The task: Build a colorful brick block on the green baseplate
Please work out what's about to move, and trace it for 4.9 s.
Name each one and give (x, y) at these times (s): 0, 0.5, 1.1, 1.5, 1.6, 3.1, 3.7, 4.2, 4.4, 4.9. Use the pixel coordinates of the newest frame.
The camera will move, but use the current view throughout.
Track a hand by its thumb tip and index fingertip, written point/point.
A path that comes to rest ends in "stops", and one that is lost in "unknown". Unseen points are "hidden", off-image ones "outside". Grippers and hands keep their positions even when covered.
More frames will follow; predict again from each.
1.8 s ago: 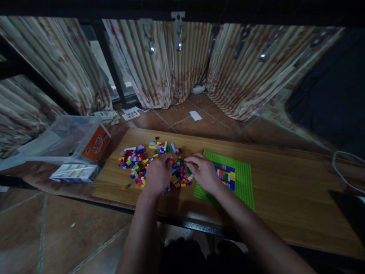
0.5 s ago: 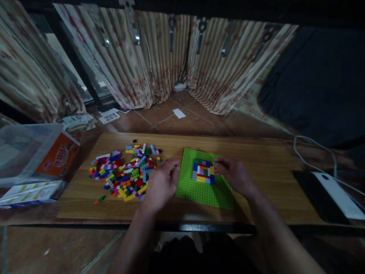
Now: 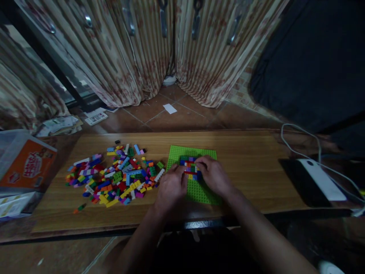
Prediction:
left hand: (185, 174)/(188, 172) (185, 175)/(187, 170) (183, 176)/(187, 171) (184, 176)/(187, 169) (184, 176)/(187, 169) (184, 176)/(187, 168) (187, 178)/(191, 167) (183, 175)/(184, 163) (176, 170)/(178, 160) (157, 160)/(158, 153)
right hand: (197, 163)/(194, 166) (195, 164)/(192, 168) (196, 165)/(193, 167) (196, 167)/(193, 167) (196, 167)/(193, 167) (197, 164)/(197, 166) (198, 164)/(196, 167) (200, 162)/(199, 159) (191, 180)/(190, 157) (199, 179)/(192, 154)

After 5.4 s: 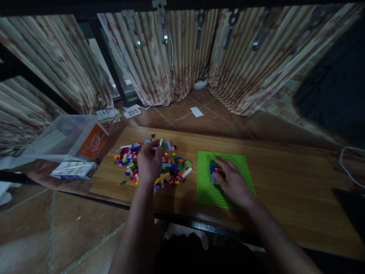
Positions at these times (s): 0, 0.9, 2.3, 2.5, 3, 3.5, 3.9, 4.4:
dark green brick: hidden (180, 167) (231, 164) (231, 164) (233, 161) (227, 163) stops
left hand: (161, 147)/(161, 142) (165, 151)/(167, 146) (217, 178)/(222, 170) (217, 178)/(221, 170) (218, 178)/(221, 170) (216, 175)/(219, 168) stops
right hand: (215, 172)/(214, 160) (179, 171)/(176, 165) (230, 166)/(231, 163) (234, 164)/(233, 163) (236, 165)/(231, 160) (230, 165)/(223, 160) (229, 165)/(222, 161) (227, 166)/(220, 161)

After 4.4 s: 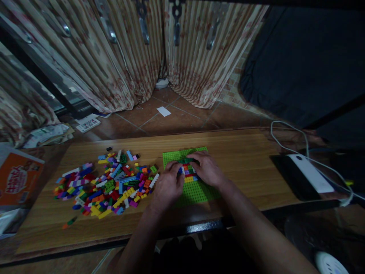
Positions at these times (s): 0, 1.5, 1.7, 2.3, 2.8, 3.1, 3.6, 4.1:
left hand: (181, 174)/(183, 166) (182, 176)/(183, 168) (182, 176)/(184, 169) (182, 175)/(183, 170) (181, 176)/(183, 169) (181, 176)/(183, 169) (179, 173)/(181, 165) (114, 176)/(117, 166)
right hand: (192, 162)/(185, 159) (198, 162)/(192, 158) (197, 162)/(193, 158) (195, 162)/(193, 159) (195, 162)/(191, 159) (201, 155)/(196, 152) (195, 162)/(192, 160) (182, 164)/(179, 163)

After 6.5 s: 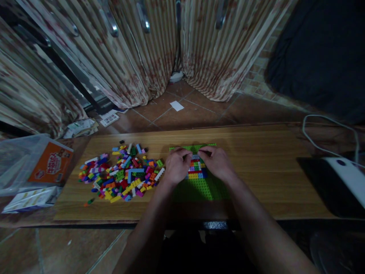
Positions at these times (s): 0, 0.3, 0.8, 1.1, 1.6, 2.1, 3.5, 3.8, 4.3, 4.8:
left hand: (191, 154)/(194, 156) (191, 154)/(195, 159) (192, 155)/(194, 159) (190, 154)/(193, 154) (131, 160)/(138, 158) (128, 175)/(138, 168) (185, 157)/(188, 153) (186, 159)/(190, 155) (186, 161)/(190, 155) (183, 157)/(187, 152)
right hand: (200, 152)/(198, 152) (199, 153)/(197, 154) (199, 153)/(196, 156) (200, 152)/(197, 156) (201, 150)/(200, 152) (193, 155)/(193, 155) (211, 148)/(206, 148) (208, 148)/(203, 150) (191, 154)/(190, 153) (191, 155)/(188, 155)

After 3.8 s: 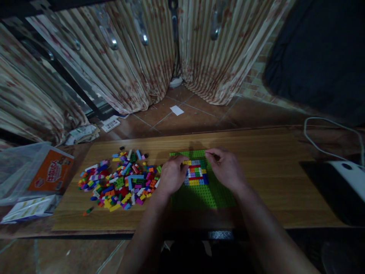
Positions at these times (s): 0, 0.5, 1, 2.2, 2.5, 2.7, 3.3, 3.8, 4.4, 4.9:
long white brick: (158, 183) (158, 183) (158, 183) (158, 183) (158, 183) (158, 183) (158, 185) (158, 186) (183, 169) (188, 167)
left hand: (186, 165)/(190, 161) (186, 167)/(190, 161) (183, 163)/(187, 158) (165, 165)/(170, 158) (151, 160)/(154, 154) (130, 156)/(131, 151) (122, 159)/(123, 154) (124, 160)/(126, 156) (179, 172)/(184, 167) (183, 169)/(186, 170)
right hand: (208, 154)/(203, 155) (191, 160)/(190, 158) (191, 160)/(189, 161) (203, 149)/(202, 152) (202, 152)/(201, 154) (194, 156)/(193, 157) (162, 186)/(156, 182) (162, 186)/(160, 189) (190, 170)/(186, 174) (207, 158)/(205, 157)

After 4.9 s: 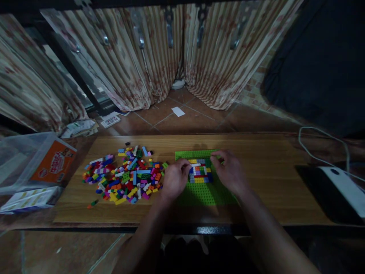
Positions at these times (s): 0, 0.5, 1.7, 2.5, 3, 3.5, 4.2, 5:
left hand: (189, 166)/(192, 168) (188, 165)/(190, 166) (187, 164)/(188, 165) (185, 162)/(189, 166) (139, 148)/(146, 152) (126, 153)/(133, 158) (130, 155)/(133, 156) (145, 156)/(148, 157)
right hand: (213, 157)/(210, 156) (205, 161)/(205, 157) (199, 162)/(200, 159) (207, 153)/(205, 156) (194, 162)/(191, 163) (162, 190)/(158, 190) (156, 190)/(154, 191) (206, 162)/(204, 163)

